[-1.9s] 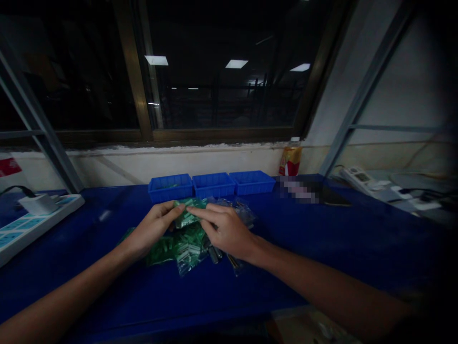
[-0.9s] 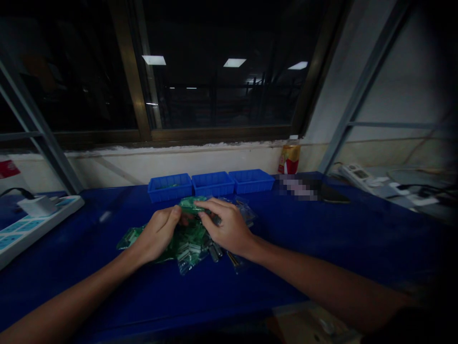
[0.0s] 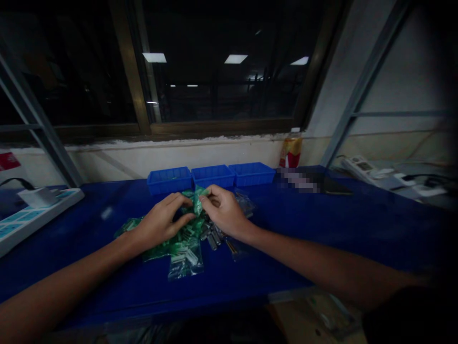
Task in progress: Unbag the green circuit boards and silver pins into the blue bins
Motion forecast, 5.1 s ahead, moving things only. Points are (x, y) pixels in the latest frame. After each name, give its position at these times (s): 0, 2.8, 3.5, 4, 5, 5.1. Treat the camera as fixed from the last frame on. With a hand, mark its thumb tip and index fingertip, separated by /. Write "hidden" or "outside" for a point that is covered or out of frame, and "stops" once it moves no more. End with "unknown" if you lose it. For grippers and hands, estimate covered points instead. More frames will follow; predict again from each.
small green plastic bag of parts: (198, 203) (190, 204) (192, 202) (195, 204) (192, 210) (192, 210)
left hand: (191, 215)/(192, 209) (185, 203)/(188, 199) (177, 191)/(190, 211) (184, 208)/(190, 203) (189, 200)/(191, 203) (190, 202)/(190, 202)
right hand: (200, 198)/(202, 202) (216, 215)/(209, 225) (210, 201)/(201, 201) (201, 208)/(200, 208) (210, 207)/(200, 209) (210, 207)/(200, 208)

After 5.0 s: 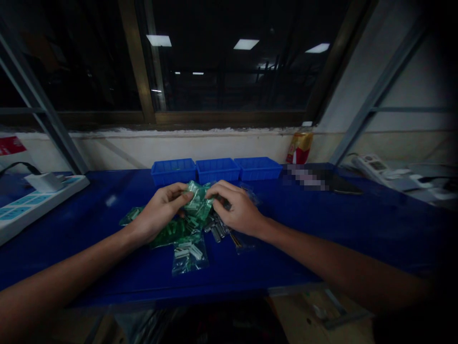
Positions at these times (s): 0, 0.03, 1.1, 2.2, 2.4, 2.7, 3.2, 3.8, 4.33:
small green plastic bag of parts: (198, 202) (198, 202) (198, 200) (200, 204) (207, 193) (199, 205) (207, 202) (197, 199) (207, 197)
left hand: (195, 192)/(197, 194) (196, 193)/(196, 194) (185, 178)/(196, 204) (190, 208)/(200, 210) (198, 210)/(201, 207) (187, 183)/(196, 209) (194, 207)/(200, 205) (192, 190)/(192, 210) (192, 208)/(203, 207)
right hand: (216, 200)/(207, 201) (216, 200)/(206, 200) (214, 205)/(205, 206) (206, 203)/(198, 190) (214, 198)/(216, 181) (220, 204)/(213, 209) (213, 188)/(207, 200) (215, 207)/(198, 204) (216, 184)/(216, 207)

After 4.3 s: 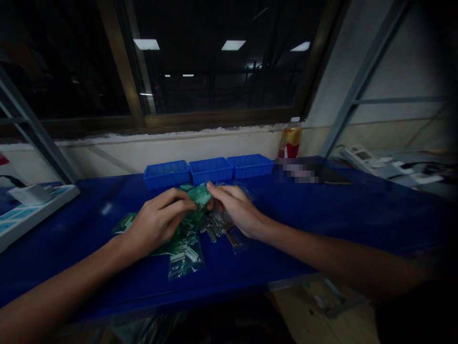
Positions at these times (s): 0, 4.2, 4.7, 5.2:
right hand: (207, 184)/(209, 206) (202, 209)/(197, 208) (202, 205)/(198, 203) (208, 186)/(196, 185)

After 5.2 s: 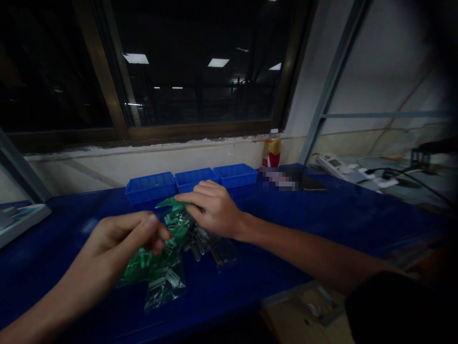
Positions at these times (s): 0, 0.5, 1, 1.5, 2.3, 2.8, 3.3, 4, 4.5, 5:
small green plastic bag of parts: (172, 207) (180, 202) (177, 208) (174, 209) (179, 214) (172, 208) (137, 181) (144, 187) stops
left hand: (154, 215)/(161, 234) (175, 201)/(176, 193) (166, 216)/(169, 214) (161, 195)/(175, 209) (167, 212)/(175, 212) (167, 206)/(176, 212) (132, 179)/(123, 175) (160, 207)/(161, 188) (169, 220)/(176, 209) (169, 222)/(177, 211)
right hand: (187, 201)/(175, 200) (195, 210)/(179, 210) (192, 202)/(186, 216) (190, 206)/(181, 207) (187, 203)/(189, 221) (189, 206)/(179, 205) (185, 221)/(177, 210) (182, 237)/(178, 229) (184, 244)/(180, 233) (182, 288)/(169, 256)

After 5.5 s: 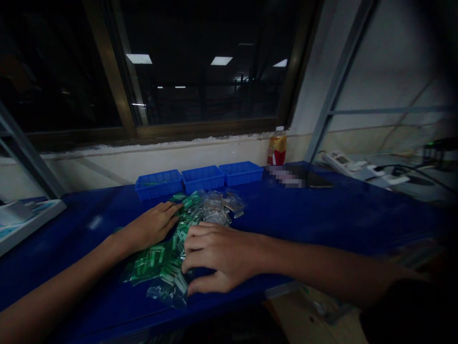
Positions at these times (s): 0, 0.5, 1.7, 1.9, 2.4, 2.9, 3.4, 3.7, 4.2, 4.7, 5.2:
small green plastic bag of pale parts: (170, 287) (171, 307) (192, 206) (191, 208) (190, 207) (195, 205) (188, 207) (188, 200) (192, 202) (187, 206) (191, 206)
left hand: (178, 217)/(184, 204) (180, 218)/(186, 204) (187, 210)/(188, 211) (187, 213)/(187, 213) (180, 209)/(180, 205) (186, 222)/(192, 215) (179, 202)/(182, 217) (183, 206)/(177, 208) (183, 214)/(187, 210) (181, 203)/(180, 212) (186, 222)/(192, 221)
right hand: (193, 297)/(187, 274) (191, 313)/(181, 303) (198, 212)/(199, 214) (200, 215)/(200, 219) (203, 200)/(199, 201) (198, 204)/(198, 189) (208, 212)/(195, 219) (207, 207)/(195, 208) (198, 202)/(195, 205) (208, 204)/(188, 202) (195, 204)/(197, 218)

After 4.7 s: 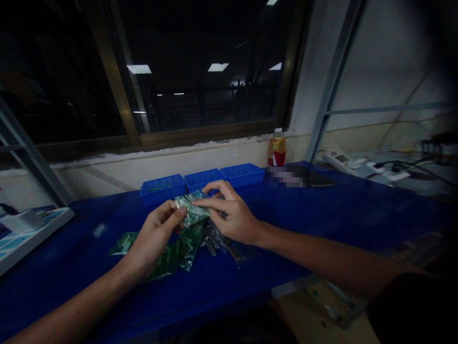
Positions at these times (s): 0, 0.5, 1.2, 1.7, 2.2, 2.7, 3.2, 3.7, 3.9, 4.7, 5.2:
small green plastic bag of pale parts: (192, 208) (196, 209) (194, 204) (197, 207) (194, 209) (196, 206) (193, 214) (167, 184) (169, 183) (168, 186) (168, 186)
left hand: (186, 206)/(186, 215) (192, 224)/(198, 223) (187, 208)/(184, 209) (194, 223)/(198, 219) (190, 212)/(190, 211) (193, 229)/(201, 218) (185, 206)/(186, 223) (164, 184)/(166, 189) (168, 182)/(173, 185) (185, 219)/(185, 220) (184, 221)/(181, 221)
right hand: (212, 206)/(193, 205) (200, 207)/(202, 220) (213, 210)/(194, 211) (202, 210)/(195, 215) (214, 211)/(190, 209) (202, 223)/(197, 221) (211, 212)/(188, 207) (203, 218)/(190, 212) (202, 218)/(192, 216) (211, 205)/(207, 201) (219, 206)/(215, 201)

